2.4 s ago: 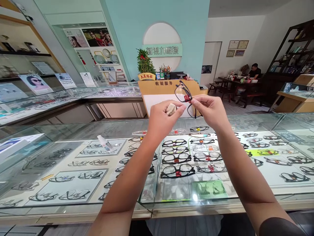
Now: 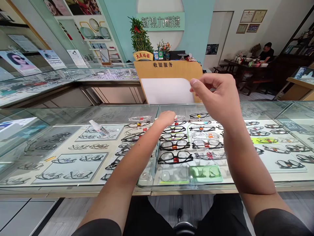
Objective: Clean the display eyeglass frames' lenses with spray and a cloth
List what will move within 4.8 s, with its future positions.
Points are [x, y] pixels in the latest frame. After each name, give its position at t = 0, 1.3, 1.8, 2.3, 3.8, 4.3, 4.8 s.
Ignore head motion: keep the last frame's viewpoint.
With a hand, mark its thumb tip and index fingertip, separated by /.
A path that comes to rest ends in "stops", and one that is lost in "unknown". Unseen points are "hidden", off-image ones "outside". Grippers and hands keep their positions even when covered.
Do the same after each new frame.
clear-framed eyeglasses: [179, 117] [191, 62] [184, 62] [182, 65] [176, 74] [178, 65] [147, 49]
beige cleaning cloth: hidden [167, 90] [162, 95] [161, 95] [157, 93] [158, 94] [151, 95]
left hand: [172, 121]/[173, 122] [184, 88]/[187, 87] [185, 83]/[180, 88] [186, 82]/[180, 88] [179, 86]/[175, 90] [182, 82]/[176, 86] [158, 64]/[155, 73]
right hand: [190, 79]/[194, 95] [188, 87]/[189, 96] [183, 89]/[190, 97] [184, 92]/[190, 98] [188, 79]/[196, 77] [195, 81]/[193, 66] [198, 80]/[198, 83]

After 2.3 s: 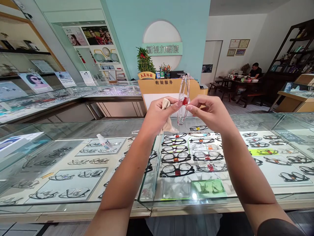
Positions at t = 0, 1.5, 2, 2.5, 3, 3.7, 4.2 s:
clear-framed eyeglasses: [184, 100] [180, 104] [181, 97] [162, 89] [178, 94] [184, 110] [196, 119]
beige cleaning cloth: [167, 113] [163, 111] [163, 112] [157, 112] [162, 108] [75, 185] hidden
left hand: [186, 102]/[181, 106] [180, 105]/[177, 107] [182, 102]/[177, 105] [165, 90]/[161, 95] [182, 101]/[177, 102] [95, 159]/[96, 152] unknown
right hand: [184, 110]/[189, 114] [187, 99]/[193, 98] [193, 100]/[191, 90] [195, 99]/[196, 101] [175, 112]/[172, 98] [181, 121]/[179, 112] [192, 127]/[190, 119]

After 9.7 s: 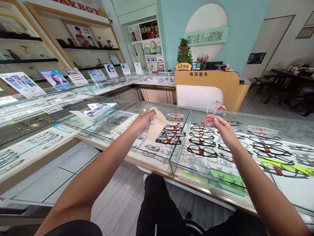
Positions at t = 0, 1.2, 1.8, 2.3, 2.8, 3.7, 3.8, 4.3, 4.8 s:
clear-framed eyeglasses: [213, 115] [213, 114] [205, 120] [204, 120] [206, 120] [207, 119] [207, 119] [221, 96] [219, 95]
beige cleaning cloth: [156, 125] [203, 114] [203, 114] [202, 115] [203, 116] [203, 116] [203, 116] [216, 86] [213, 92]
left hand: [162, 110]/[161, 113] [197, 107]/[194, 112] [197, 108]/[199, 114] [205, 117]/[201, 113] [205, 115]/[200, 110] [206, 117]/[204, 115] [207, 118]/[205, 115] [222, 87]/[216, 86] [212, 79]/[210, 91]
right hand: [214, 118]/[206, 117] [212, 118]/[204, 120] [207, 120]/[200, 124] [206, 120]/[200, 126] [206, 121]/[201, 127] [206, 120]/[201, 128] [206, 122]/[203, 129] [221, 94]/[215, 105] [220, 93]/[213, 105]

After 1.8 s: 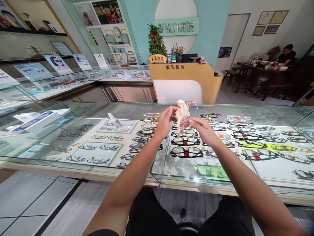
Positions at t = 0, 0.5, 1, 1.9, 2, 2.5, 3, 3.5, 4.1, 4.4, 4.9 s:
clear-framed eyeglasses: [185, 119] [185, 120] [186, 120] [188, 119] [188, 119] [201, 90] [198, 89] [197, 88] [195, 88] [199, 90] [199, 90]
beige cleaning cloth: [182, 115] [180, 116] [181, 116] [181, 117] [181, 117] [187, 81] [186, 93] [185, 91] [183, 91] [187, 93] [187, 91]
left hand: [174, 107]/[179, 113] [186, 116]/[181, 112] [185, 114]/[179, 108] [187, 117]/[184, 113] [188, 118]/[186, 113] [200, 76]/[193, 77] [187, 67]/[186, 83] [195, 76]/[191, 83] [187, 69]/[187, 80] [195, 81]/[190, 80] [194, 84]/[190, 80]
right hand: [188, 120]/[181, 125] [187, 121]/[180, 127] [187, 121]/[182, 129] [187, 121]/[183, 130] [187, 123]/[184, 131] [201, 86]/[195, 103] [199, 86]/[192, 102] [198, 88]/[194, 105] [193, 85]/[190, 101] [197, 85]/[193, 102] [196, 84]/[192, 100]

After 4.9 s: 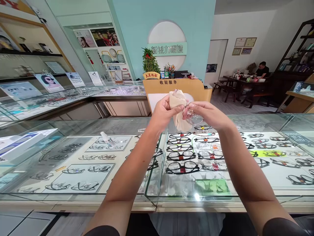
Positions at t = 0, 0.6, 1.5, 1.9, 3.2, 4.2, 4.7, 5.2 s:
clear-framed eyeglasses: [189, 109] [188, 106] [191, 96] [187, 95] [189, 90] [190, 92] [188, 93] [187, 91]
beige cleaning cloth: [180, 110] [180, 108] [178, 110] [184, 118] [184, 111] [185, 115] [181, 114] [179, 109]
left hand: [184, 105]/[181, 101] [184, 105]/[180, 101] [173, 94]/[177, 100] [184, 100]/[189, 103] [192, 102]/[189, 97] [186, 99]/[190, 102] [183, 95]/[186, 99] [186, 98]/[186, 99]
right hand: [187, 105]/[184, 118] [186, 102]/[183, 116] [193, 93]/[184, 102] [189, 96]/[179, 102] [190, 94]/[176, 97] [191, 93]/[180, 97] [188, 95]/[174, 97] [188, 95]/[175, 94]

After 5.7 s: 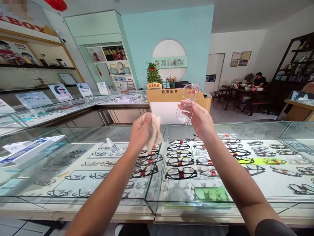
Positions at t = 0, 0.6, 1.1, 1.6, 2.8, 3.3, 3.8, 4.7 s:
clear-framed eyeglasses: [187, 104] [186, 111] [194, 121] [193, 122] [181, 99] [183, 100] [185, 103] [185, 104]
beige cleaning cloth: [154, 131] hidden hidden [104, 166] stops
right hand: [191, 102]/[181, 103] [190, 107]/[181, 118] [197, 121]/[192, 135] [196, 121]/[193, 135] [192, 108]/[200, 94] [195, 108]/[199, 96] [194, 109]/[194, 99] [192, 111]/[194, 101]

